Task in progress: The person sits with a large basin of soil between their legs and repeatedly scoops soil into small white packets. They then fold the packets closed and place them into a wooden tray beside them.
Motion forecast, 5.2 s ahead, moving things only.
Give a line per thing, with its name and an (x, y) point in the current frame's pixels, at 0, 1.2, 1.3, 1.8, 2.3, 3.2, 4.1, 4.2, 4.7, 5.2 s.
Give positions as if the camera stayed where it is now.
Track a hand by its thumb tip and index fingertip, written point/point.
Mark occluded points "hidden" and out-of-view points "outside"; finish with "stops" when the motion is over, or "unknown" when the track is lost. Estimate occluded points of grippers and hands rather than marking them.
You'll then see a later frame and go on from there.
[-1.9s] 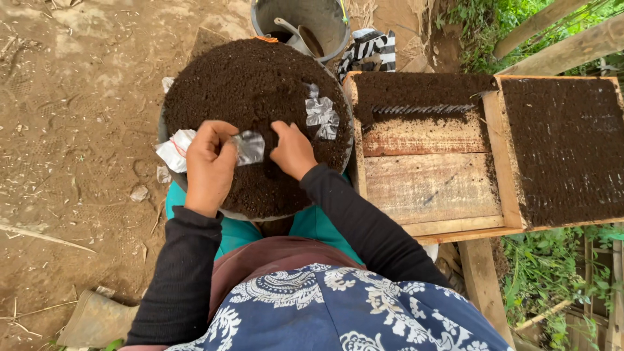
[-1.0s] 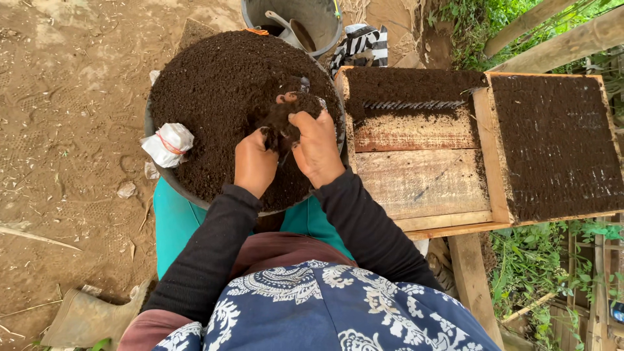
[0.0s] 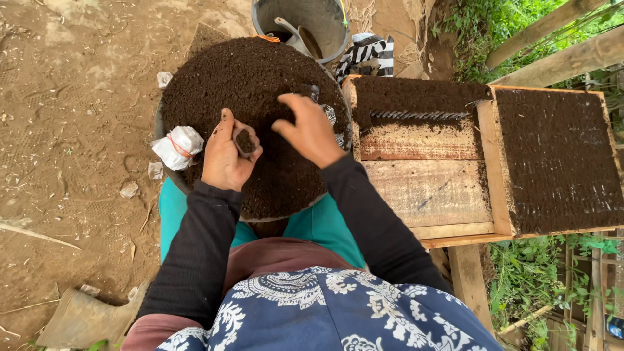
small clear plastic bag: (245, 142) (243, 135) (249, 140) (263, 139) (359, 108) hidden hidden hidden hidden hidden
small clear plastic bag: (329, 114) (329, 114) (329, 114) (329, 114) (329, 114) (321, 118) (270, 141) (271, 145) (250, 135) (260, 149)
left hand: (228, 112)/(243, 125) (225, 114)/(246, 132) (221, 112)/(241, 126) (229, 114)/(254, 122) (254, 103)/(273, 119) (250, 131)/(260, 136) (261, 139)/(281, 151) (266, 143)/(276, 146) (241, 129)/(241, 123) (252, 137)/(253, 125)
right hand: (276, 125)/(279, 99) (271, 133)/(266, 105) (265, 150)/(263, 121) (272, 109)/(276, 89) (354, 114)/(366, 102) (336, 106)/(335, 108) (286, 146)/(282, 143) (280, 155)/(277, 134) (275, 165)/(267, 136) (283, 98)/(282, 83)

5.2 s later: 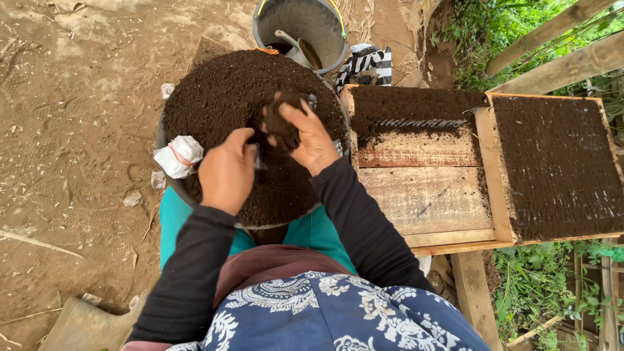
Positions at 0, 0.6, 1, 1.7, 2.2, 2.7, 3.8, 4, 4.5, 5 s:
small clear plastic bag: (257, 158) (274, 150) (278, 153) (258, 144) (269, 154) (235, 149) (299, 134) (375, 118) (373, 129) hidden
small clear plastic bag: (337, 148) (337, 148) (337, 148) (337, 148) (337, 148) (337, 148) (337, 148) (337, 148) (337, 148) (321, 142)
left hand: (249, 146)/(251, 134) (268, 155)/(271, 165) (268, 143)/(273, 147) (253, 137)/(263, 129) (260, 138)/(265, 132) (220, 116)/(238, 129) (241, 123)/(273, 133) (241, 131)/(253, 139) (226, 144)/(231, 149) (244, 151)/(249, 155)
right hand: (279, 108)/(279, 94) (288, 128)/(284, 111) (284, 165)/(282, 161) (277, 104)/(283, 89) (278, 160)/(273, 153) (274, 167)/(263, 143) (304, 139)/(309, 123) (375, 124)/(383, 116) (373, 130)/(374, 124) (312, 145)/(319, 130)

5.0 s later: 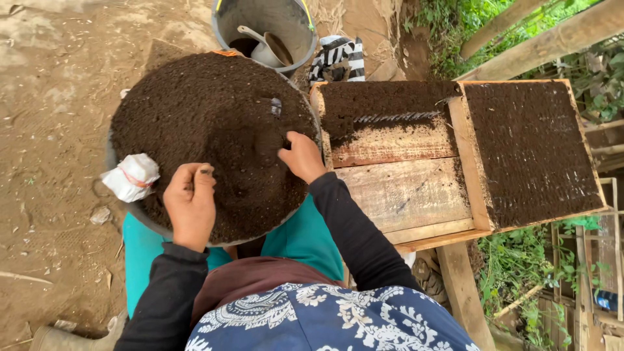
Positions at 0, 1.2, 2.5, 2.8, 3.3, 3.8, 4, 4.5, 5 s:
small clear plastic bag: (290, 148) (245, 179) (241, 171) (242, 167) (231, 175) (218, 170) (231, 171) (236, 175) (227, 178)
left hand: (201, 168)/(208, 171) (237, 182)/(236, 167) (242, 175)/(240, 165) (243, 172)/(251, 155) (204, 147)/(229, 155) (196, 139)/(213, 149) (196, 151)/(222, 160) (213, 159)/(226, 163) (211, 154)/(227, 165)
right hand: (280, 151)/(287, 134) (253, 178)/(246, 177) (235, 124)/(284, 119) (253, 150)/(245, 131) (244, 184)/(233, 174) (252, 168)/(247, 150) (269, 123)/(290, 118) (248, 128)/(253, 110) (233, 171)/(226, 169)

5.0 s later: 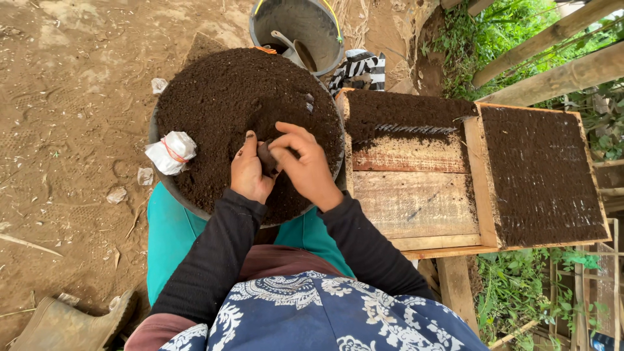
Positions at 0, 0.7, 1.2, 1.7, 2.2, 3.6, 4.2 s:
small clear plastic bag: (266, 157) (259, 156) (267, 152) (331, 130) (380, 134) hidden hidden
small clear plastic bag: hidden hidden hidden hidden hidden (288, 167) (289, 187)
left hand: (250, 136)/(264, 148) (243, 129)/(254, 146) (238, 130)/(263, 132) (246, 120)/(270, 133) (234, 137)/(240, 151) (287, 169)/(293, 177) (282, 187)/(285, 167)
right hand: (276, 150)/(269, 148) (262, 155)/(263, 129) (278, 115)/(283, 103) (335, 139)/(346, 126) (378, 131)/(380, 126) (304, 159)/(300, 158) (298, 186)/(292, 184)

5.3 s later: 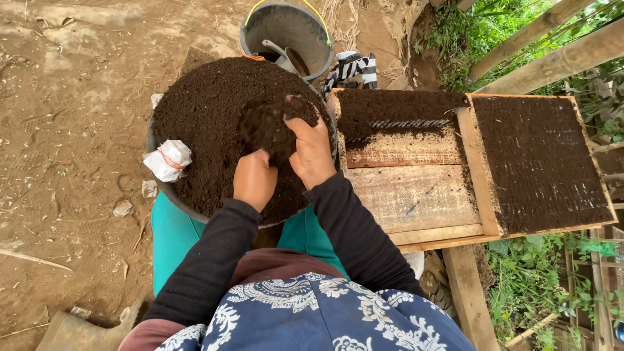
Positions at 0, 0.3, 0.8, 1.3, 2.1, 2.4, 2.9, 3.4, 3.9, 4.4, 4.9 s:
small clear plastic bag: (274, 159) (276, 156) (271, 157) (247, 156) (257, 156) (251, 160) (239, 158) (261, 146) (374, 120) (465, 111) (460, 92)
left hand: (266, 166)/(267, 166) (267, 165)/(273, 157) (251, 135)/(259, 137) (234, 124)/(245, 141) (234, 136)/(251, 144) (235, 139)/(251, 150) (217, 130)/(240, 145) (228, 125)/(246, 130) (264, 129)/(266, 122) (207, 148)/(201, 157) (244, 133)/(248, 136)
right hand: (282, 115)/(289, 96) (286, 132)/(285, 113) (278, 170)/(271, 162) (261, 159)/(254, 140) (274, 157)/(264, 147) (254, 158)/(253, 155) (255, 166)/(254, 138) (266, 119)/(273, 109) (376, 120)/(383, 118) (466, 113)/(470, 111) (450, 95)/(455, 87)

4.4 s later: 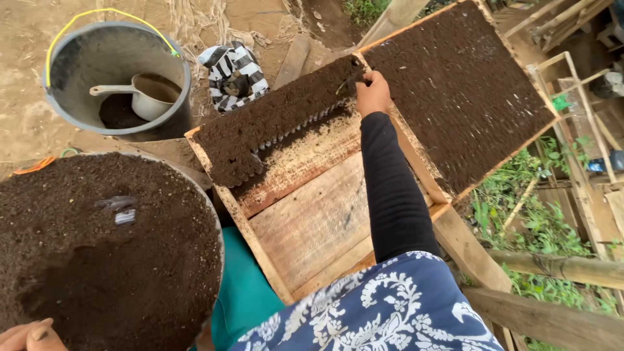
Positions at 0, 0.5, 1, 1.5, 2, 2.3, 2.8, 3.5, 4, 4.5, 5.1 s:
small clear plastic bag: (359, 80) (336, 70) hidden hidden hidden hidden hidden hidden hidden hidden hidden
small clear plastic bag: (125, 216) (125, 216) (108, 212) (110, 300) outside (92, 343) outside (134, 273) (112, 314) outside (85, 324)
left hand: (40, 321)/(48, 326) (38, 326)/(49, 324) outside (101, 347)/(107, 315) outside/(85, 347) outside outside (127, 291)/(128, 275) (98, 312)/(104, 293) outside/(24, 340) (29, 334)/(52, 338)
right hand: (359, 82)/(363, 77) (326, 79)/(328, 66) (107, 211)/(118, 212) (129, 282)/(129, 279) outside (93, 350)/(96, 337) (118, 296)/(110, 268) (28, 335)/(34, 280) (120, 339)/(115, 329) (107, 284)/(126, 243) outside/(58, 235)

